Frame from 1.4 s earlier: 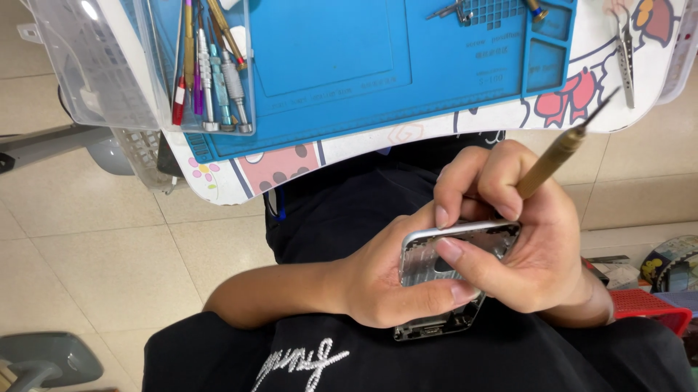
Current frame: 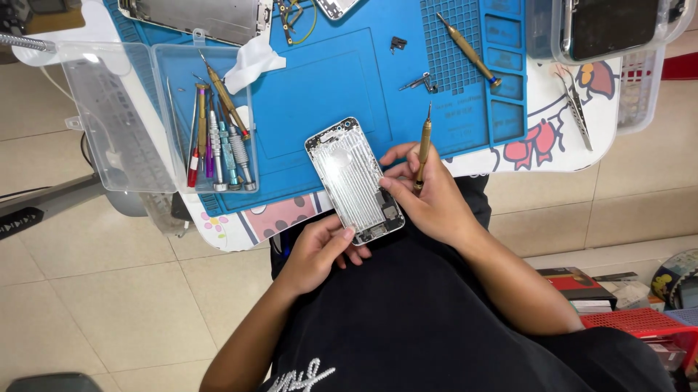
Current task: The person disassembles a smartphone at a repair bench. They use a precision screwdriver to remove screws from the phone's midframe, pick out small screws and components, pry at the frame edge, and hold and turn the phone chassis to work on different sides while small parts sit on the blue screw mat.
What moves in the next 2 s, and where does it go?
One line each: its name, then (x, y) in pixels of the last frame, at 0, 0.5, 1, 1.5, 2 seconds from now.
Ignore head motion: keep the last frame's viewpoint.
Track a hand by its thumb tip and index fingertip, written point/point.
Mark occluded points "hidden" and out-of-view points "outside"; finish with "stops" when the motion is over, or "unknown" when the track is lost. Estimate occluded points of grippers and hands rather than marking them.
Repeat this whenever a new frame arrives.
silver smartphone chassis: (354, 181) (345, 169) (344, 163) (345, 163) (343, 168)
gold precision screwdriver: (424, 147) (474, 118) (472, 83) (472, 91) (431, 26)
small black flex cable part: (420, 83) (420, 83) (417, 91) (416, 101) (410, 105)
left hand: (349, 227)/(364, 230) (342, 221)/(357, 234) (344, 226)/(357, 226) (351, 230)/(355, 233) (318, 229)/(321, 225)
right hand: (388, 182)/(411, 168) (423, 136)/(444, 124) (434, 99)/(466, 105) (431, 109)/(464, 113) (412, 58)/(429, 53)

